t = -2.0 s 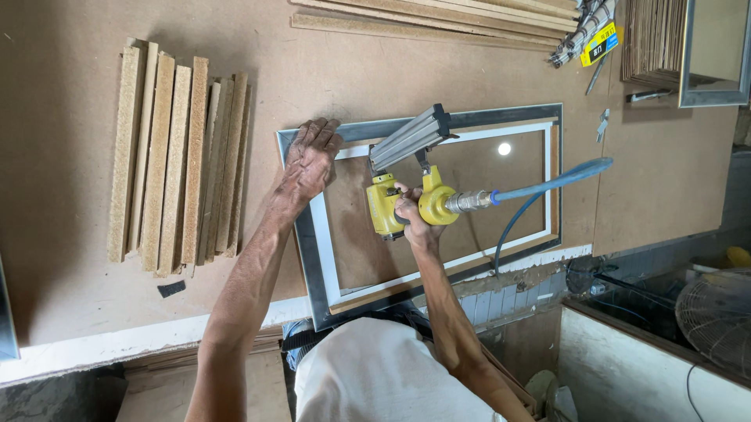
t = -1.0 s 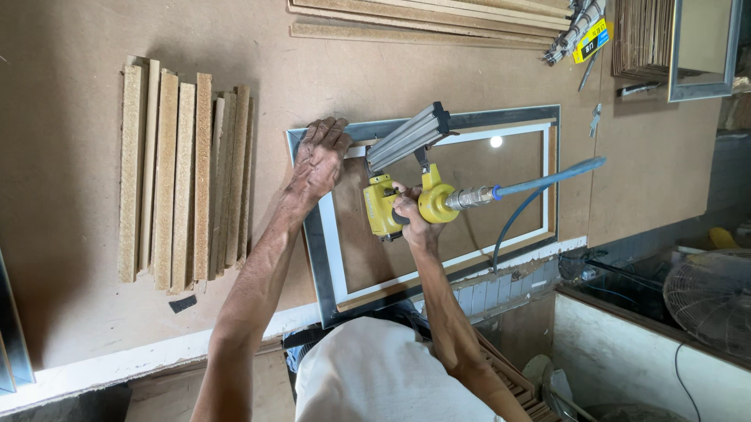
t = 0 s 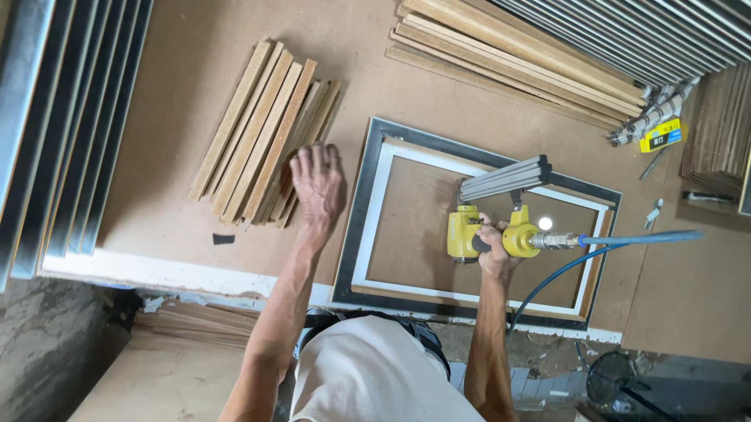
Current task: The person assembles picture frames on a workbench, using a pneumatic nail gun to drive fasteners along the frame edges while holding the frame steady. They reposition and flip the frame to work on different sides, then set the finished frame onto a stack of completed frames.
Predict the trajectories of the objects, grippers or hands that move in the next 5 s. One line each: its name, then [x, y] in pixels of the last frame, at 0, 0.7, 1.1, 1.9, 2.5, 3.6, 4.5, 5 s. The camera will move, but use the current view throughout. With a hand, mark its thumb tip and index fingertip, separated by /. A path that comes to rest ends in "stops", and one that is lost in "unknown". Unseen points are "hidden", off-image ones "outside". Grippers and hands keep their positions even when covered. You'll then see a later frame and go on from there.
yellow pneumatic nail gun: [493, 220] [467, 197] [466, 201] [463, 199] [424, 157] [412, 231] [420, 234] [619, 270]
grey picture frame with glass: [475, 227] [475, 227] [475, 227] [460, 228] [452, 231] [458, 234] [458, 240] [460, 224]
long wooden strip: [499, 173] [499, 173] [499, 173] [499, 173] [499, 173] [499, 173] [499, 173] [487, 162]
short wooden strip: hidden [279, 134] [327, 209] [354, 199] [355, 198] [360, 195] [359, 196] [327, 189]
left hand: [329, 165]/[330, 146] [283, 126]/[271, 108] [322, 199]/[322, 188] [351, 194]/[347, 185] [355, 201]/[351, 195] [349, 239]/[339, 233] [349, 242]/[340, 236] [328, 229]/[312, 221]
right hand: [489, 230]/[505, 218] [455, 203]/[463, 197] [454, 210]/[461, 203] [461, 211]/[468, 210] [434, 167]/[436, 166] [425, 238]/[432, 238] [434, 242]/[444, 243] [625, 273]/[622, 274]

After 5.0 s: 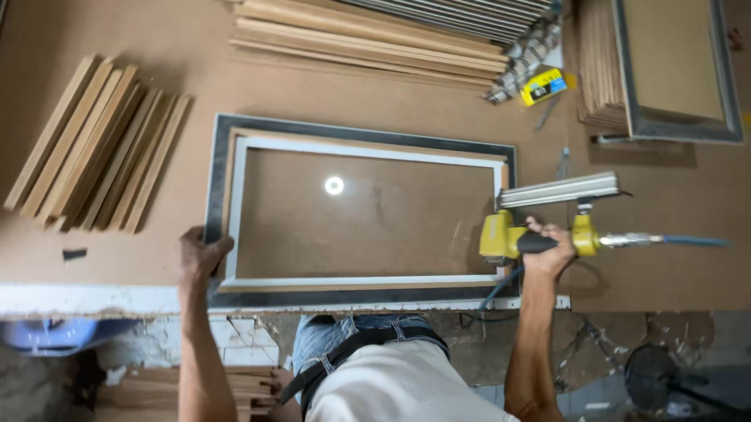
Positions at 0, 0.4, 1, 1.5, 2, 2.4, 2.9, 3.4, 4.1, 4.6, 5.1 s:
yellow pneumatic nail gun: [542, 227] [581, 256] stops
grey picture frame with glass: [366, 213] [365, 216] [295, 186] outside outside outside hidden hidden hidden hidden hidden
grey picture frame with glass: hidden hidden outside outside outside outside outside outside outside [353, 198] [352, 208]
long wooden strip: [370, 144] [372, 129] [276, 68] outside outside outside hidden hidden hidden hidden hidden
short wooden strip: [228, 205] [204, 194] [118, 228] outside outside outside hidden hidden hidden hidden hidden
left hand: [230, 244]/[219, 241] [214, 239]/[208, 225] [99, 296]/[45, 236] outside outside outside [153, 216]/[140, 213] [368, 200]/[370, 192] outside [209, 149]/[187, 161] [265, 148]/[259, 142]
right hand: [556, 231]/[555, 233] [586, 263]/[573, 263] [450, 234]/[440, 216] outside outside outside [462, 44]/[463, 43] outside [487, 164]/[506, 130] [487, 286]/[490, 256] [569, 276]/[566, 273]

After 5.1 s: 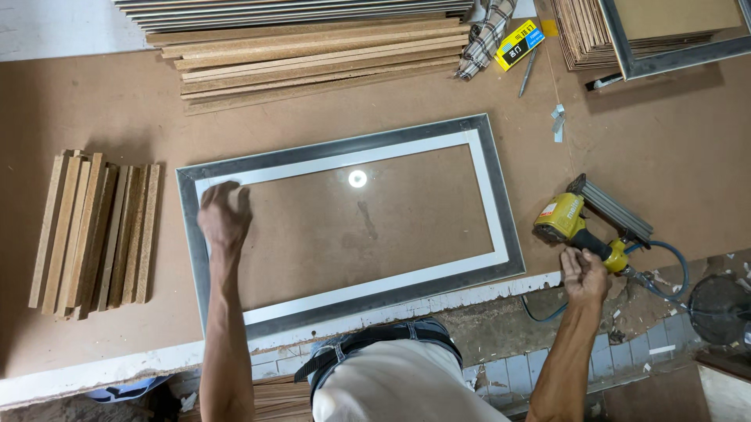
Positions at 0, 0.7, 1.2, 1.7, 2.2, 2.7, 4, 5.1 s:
yellow pneumatic nail gun: [589, 229] [590, 199] [582, 194] [583, 195] [573, 185] [484, 165] [396, 178] [305, 198]
long wooden strip: [323, 94] [325, 125] [325, 159] [333, 172] [333, 176] [321, 178] [330, 169] [331, 162]
left hand: [243, 188]/[236, 184] [330, 123]/[329, 115] [321, 159]/[326, 149] [331, 175]/[335, 164] [411, 160]/[412, 147] [415, 160]/[416, 155] [340, 172]/[341, 164] [236, 186]/[243, 179]
right hand: [589, 243]/[586, 240] [592, 208]/[594, 200] [576, 206]/[593, 196] [578, 212]/[591, 205] [572, 204]/[585, 197] [487, 191]/[496, 185] [405, 205]/[410, 197] [326, 221]/[333, 210]

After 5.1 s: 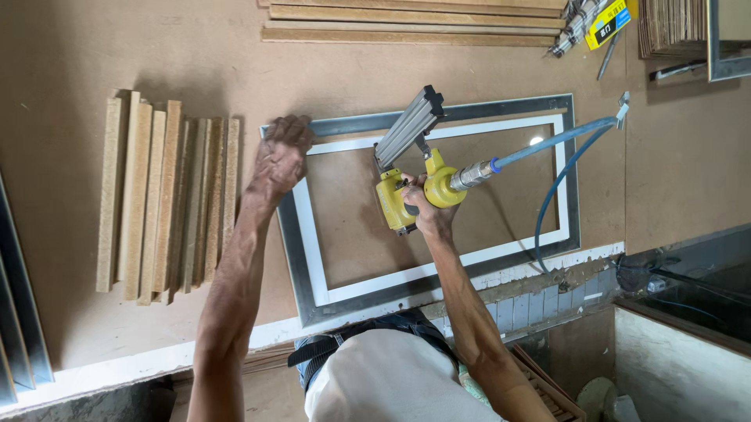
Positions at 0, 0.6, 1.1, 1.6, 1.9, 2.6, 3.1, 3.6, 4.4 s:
yellow pneumatic nail gun: [417, 170] [412, 180] [418, 184] [417, 170] [399, 162] [401, 168] [339, 134] [338, 135] [351, 221]
grey picture frame with glass: [428, 204] [429, 208] [431, 201] [419, 193] [419, 193] [419, 193] [419, 193] [419, 193] [408, 200]
short wooden strip: [231, 188] [231, 188] [231, 188] [221, 191] [295, 220] [293, 213] stops
left hand: [299, 142]/[306, 134] [349, 152]/[351, 134] [324, 154]/[316, 136] [232, 193]/[225, 187] [293, 219]/[285, 206] [292, 199]/[285, 196] [297, 203]/[292, 203] [299, 205]/[293, 205] [310, 250]/[299, 250]
right hand: [412, 191]/[422, 180] [406, 200]/[416, 191] [418, 203]/[426, 191] [417, 186]/[423, 183] [405, 178]/[409, 172] [407, 189]/[410, 184] [367, 149]/[368, 146] [362, 151]/[369, 148] [376, 234]/[385, 232]

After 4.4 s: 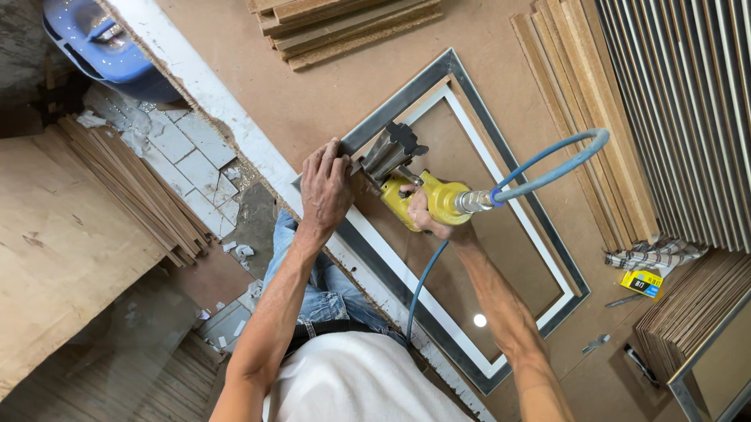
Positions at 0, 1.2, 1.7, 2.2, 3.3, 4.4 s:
yellow pneumatic nail gun: [413, 182] [517, 352] outside [521, 421] outside outside
grey picture frame with glass: [444, 225] [450, 233] [565, 193] [634, 326] [472, 254] [472, 254]
long wooden strip: [514, 183] [516, 193] [662, 219] [554, 351] [415, 313] [415, 313]
short wooden strip: [387, 127] [366, 113] [525, 234] outside [530, 352] [530, 352]
long wooden strip: hidden [562, 142] [562, 142] hidden [527, 164] [489, 208]
left hand: [348, 168]/[344, 156] [346, 139]/[343, 103] [542, 110]/[595, 87] [740, 346]/outside [539, 170]/[552, 167] [485, 206]/[493, 206]
right hand: [414, 210]/[422, 217] [508, 362]/[524, 366] outside [514, 419]/outside outside outside

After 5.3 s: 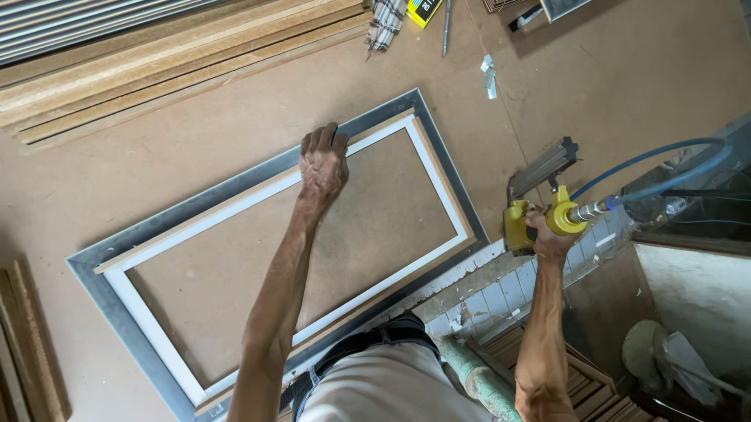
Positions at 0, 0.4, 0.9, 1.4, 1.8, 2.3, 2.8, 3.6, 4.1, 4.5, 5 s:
yellow pneumatic nail gun: [542, 205] [505, 182] [429, 153] [431, 154] [396, 178] [357, 188] [347, 193] [253, 235] [276, 226] [317, 200] [267, 208]
short wooden strip: hidden hidden hidden hidden hidden hidden hidden hidden hidden [85, 293] [52, 302]
left hand: [345, 150]/[345, 138] [346, 152]/[344, 145] [353, 155]/[352, 144] [352, 155]/[352, 146] [327, 165]/[327, 150] [289, 178]/[288, 169] [279, 181]/[277, 170] [203, 220]/[196, 204] [201, 222]/[191, 206] [97, 315]/[78, 302] [77, 308]/[52, 306]
right hand: [534, 214]/[551, 208] [502, 203]/[512, 194] [429, 175]/[439, 164] [434, 174]/[438, 174] [397, 201]/[399, 196] [361, 207]/[363, 204] [351, 213]/[354, 209] [262, 252]/[263, 248] [286, 250]/[288, 236] [319, 211]/[325, 195] [277, 219]/[279, 211]

